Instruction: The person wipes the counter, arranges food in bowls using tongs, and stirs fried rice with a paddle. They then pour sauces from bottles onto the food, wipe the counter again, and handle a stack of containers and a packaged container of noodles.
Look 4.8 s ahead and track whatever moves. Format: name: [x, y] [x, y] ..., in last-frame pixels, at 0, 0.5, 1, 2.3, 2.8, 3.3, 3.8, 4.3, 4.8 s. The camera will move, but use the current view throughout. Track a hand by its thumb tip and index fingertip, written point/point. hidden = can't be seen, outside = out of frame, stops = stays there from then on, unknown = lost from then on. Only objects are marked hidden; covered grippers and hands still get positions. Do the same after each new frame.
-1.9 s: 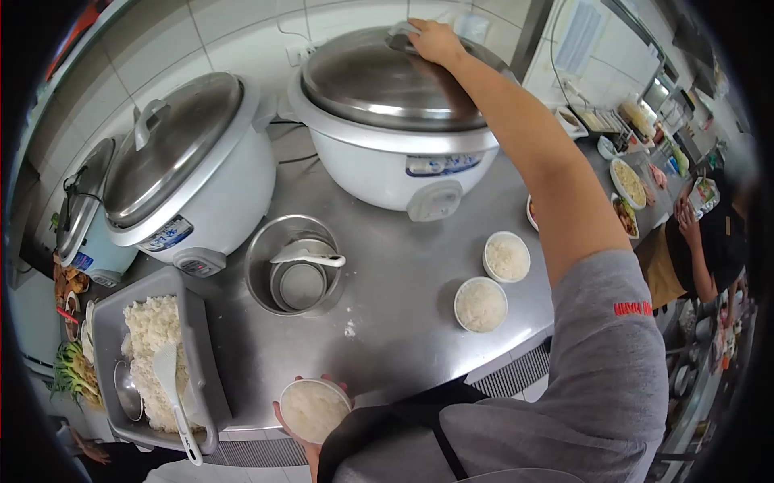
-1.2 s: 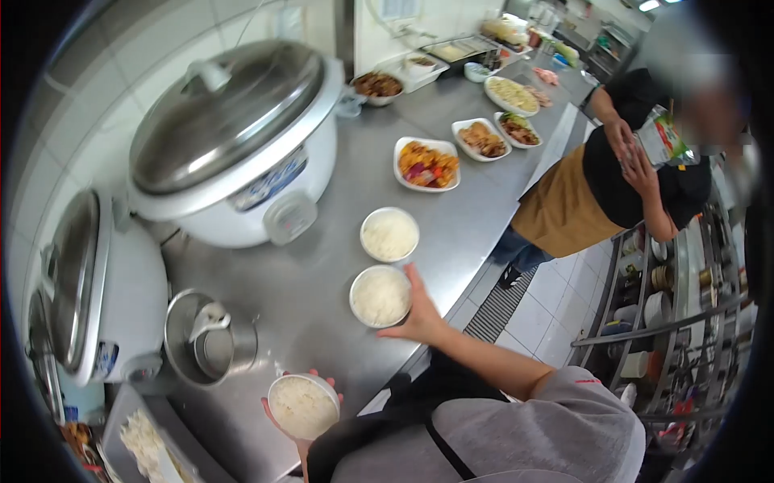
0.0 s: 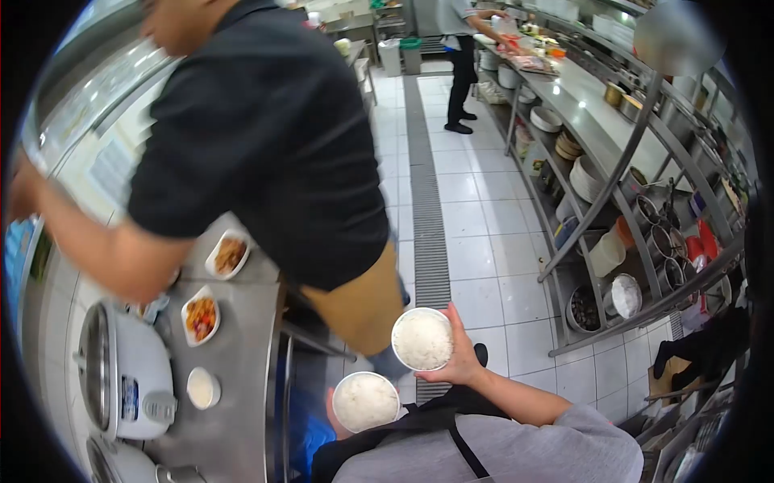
small bowl of white rice: [365, 402] [457, 231] [393, 141] [308, 112] [287, 114] stops
small bowl of white rice: [423, 338] [509, 199] [420, 124] [284, 108] stops
small bowl of white rice: [203, 388] [203, 388] [203, 388] [203, 388] [203, 388] [203, 388] [202, 395] [192, 311] [201, 204]
pale peach cloth: hidden [289, 138] [289, 138] [289, 138] [289, 138] [287, 143] [283, 143] [310, 126] [236, 148]
left hand: [321, 388]/[367, 377] [433, 202]/[465, 200] [371, 121]/[389, 123] [299, 115]/[300, 119] [291, 123]/[286, 126] [217, 266]/[234, 300] [201, 377]/[210, 416] [152, 297]/[144, 314] [215, 188]/[190, 210]
right hand: [417, 376]/[449, 307] [509, 211]/[526, 170] [420, 125]/[427, 100] [318, 104]/[302, 97] [310, 104]/[308, 105] [285, 130]/[281, 132] [278, 142]/[272, 142] [303, 126]/[303, 128] [227, 135]/[225, 139]

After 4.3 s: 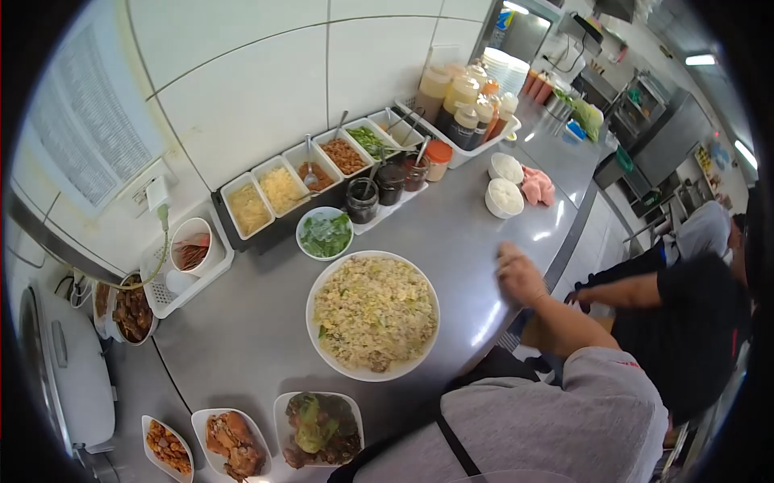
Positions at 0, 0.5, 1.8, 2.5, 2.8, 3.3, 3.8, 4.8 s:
small bowl of white rice: [504, 198] [504, 198] [504, 198] [504, 198] [504, 198] [496, 188] [489, 183] [489, 183]
small bowl of white rice: outside outside hidden [544, 179] [539, 177] [520, 156] stops
pale peach cloth: [510, 268] [371, 269] [157, 384] stops
bright pink cloth: [537, 186] [537, 186] [529, 185] [567, 181] stops
right hand: [507, 276]/[504, 277] [374, 268]/[363, 263] [550, 173]/[550, 167] [561, 189]/[561, 165] [550, 195]/[549, 161] [531, 173]/[532, 144] [536, 161]/[539, 143] [531, 233]/[532, 223]

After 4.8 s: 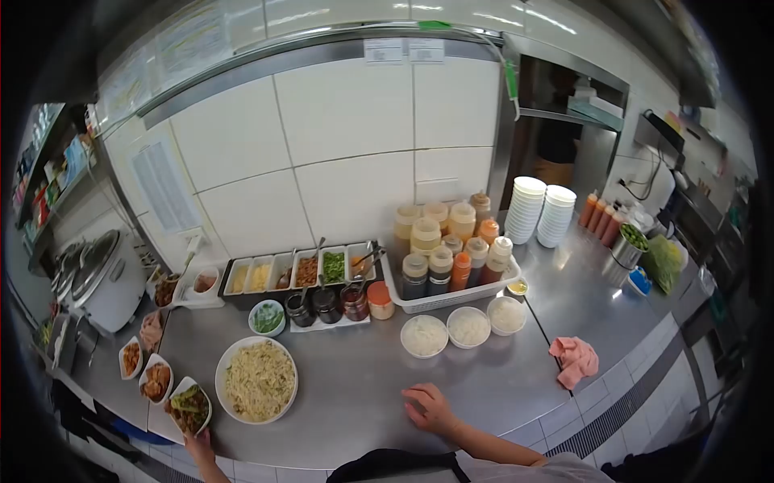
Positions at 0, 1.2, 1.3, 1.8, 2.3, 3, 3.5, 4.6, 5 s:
square dish of meat and greens: [189, 408] [363, 409] [372, 402] [380, 397] stops
metal tongs: [366, 256] [366, 256] [366, 256] [366, 256] [363, 257] [354, 311] [346, 366] [383, 389] [382, 379]
left hand: [184, 426]/[186, 423] [337, 431]/[335, 418] [350, 426]/[345, 413] [336, 434]/[339, 427] [274, 466]/[275, 462] [342, 425]/[341, 409] [345, 426]/[346, 411] [335, 435]/[341, 424] [326, 438]/[332, 429]
right hand: [410, 404]/[407, 393] [441, 395]/[439, 384] [451, 391]/[450, 381] [444, 348]/[447, 358] [375, 271]/[374, 260] [359, 291]/[372, 277] [356, 364]/[355, 352] [393, 393]/[399, 381] [400, 386]/[404, 368]

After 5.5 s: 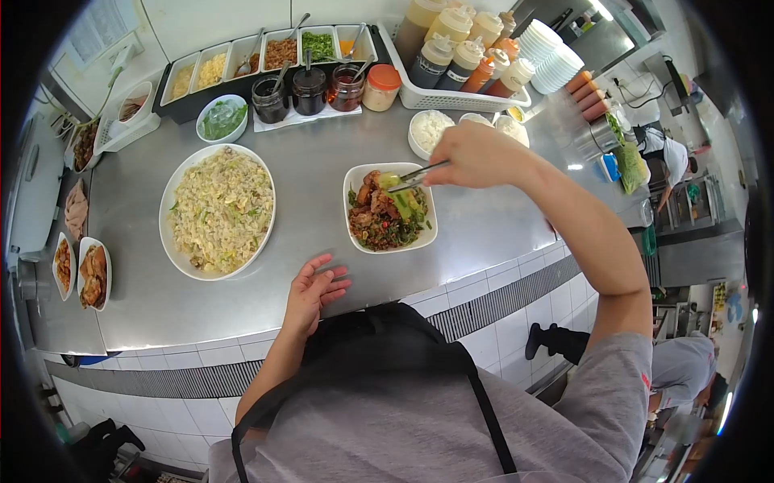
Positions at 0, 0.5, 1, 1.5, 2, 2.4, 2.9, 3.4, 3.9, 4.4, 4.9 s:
metal tongs: [414, 179] [400, 163] [428, 217] [442, 241] [386, 248] [371, 261] [347, 248] [286, 172] [171, 65] [185, 74] [185, 74]
left hand: [329, 272]/[330, 257] [319, 278]/[319, 262] [323, 278]/[326, 265] [343, 272]/[347, 263] [328, 281]/[332, 270] [322, 287]/[325, 277] [311, 288]/[316, 279] [288, 299]/[291, 285] [270, 311]/[272, 297] [316, 262]/[314, 240] [360, 235]/[363, 221]
right hand: [430, 182]/[443, 167] [429, 185]/[431, 149] [427, 241]/[447, 206] [433, 267]/[457, 244] [398, 272]/[413, 239] [385, 282]/[389, 250] [367, 261]/[374, 218] [314, 200]/[319, 149] [185, 63]/[188, 46] [329, 7]/outside [582, 184]/[584, 179]

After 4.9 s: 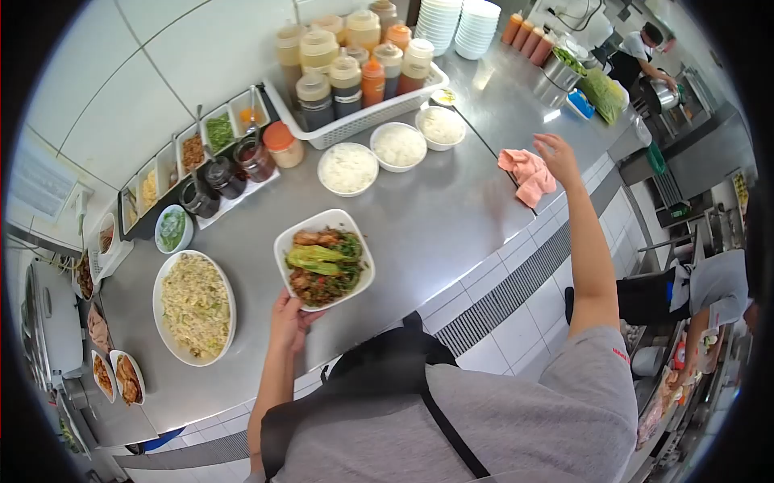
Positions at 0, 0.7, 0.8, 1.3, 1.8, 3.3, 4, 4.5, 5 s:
bright pink cloth: [527, 175] [382, 436] [374, 410] [288, 237] [448, 299] [260, 356] stops
square dish of meat and greens: [324, 260] [239, 284] [229, 297] [267, 294] [339, 252] [447, 193] stops
left hand: [303, 297]/[305, 281] [229, 349]/[235, 326] [223, 362]/[225, 339] [260, 345]/[260, 325] [311, 294]/[313, 273] [171, 344]/[176, 334] [185, 354]/[183, 336] [167, 390]/[172, 379] [81, 430]/[76, 430]
right hand: [538, 146]/[539, 138] [364, 437]/[361, 434] [374, 413]/[367, 415] [254, 224]/[242, 227] [452, 276]/[441, 285] [230, 291]/[232, 285] [217, 248]/[206, 260] [176, 243]/[173, 225] [81, 364]/[79, 359]

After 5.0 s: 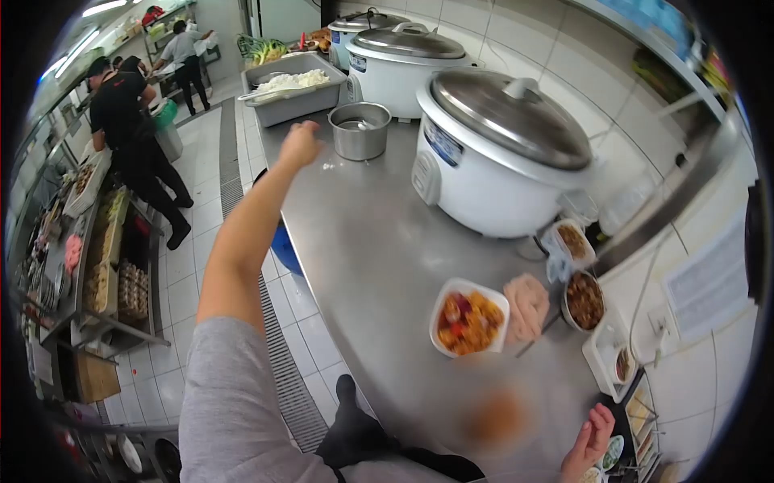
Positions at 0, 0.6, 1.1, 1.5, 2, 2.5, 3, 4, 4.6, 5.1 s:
white rice paddle: [269, 93] [269, 93] [286, 66] [363, 142] [585, 435] outside outside outside [583, 482] outside
left hand: [314, 142]/[313, 125] [240, 87]/[239, 93] [246, 63]/[246, 58] [242, 63]/[240, 58] outside outside/[557, 479] outside/[560, 480] outside outside outside
right hand: [589, 424]/[592, 414] [582, 299]/[581, 299] [580, 300]/[580, 297] [572, 338]/[570, 332] [570, 469]/[576, 450] outside outside outside outside outside

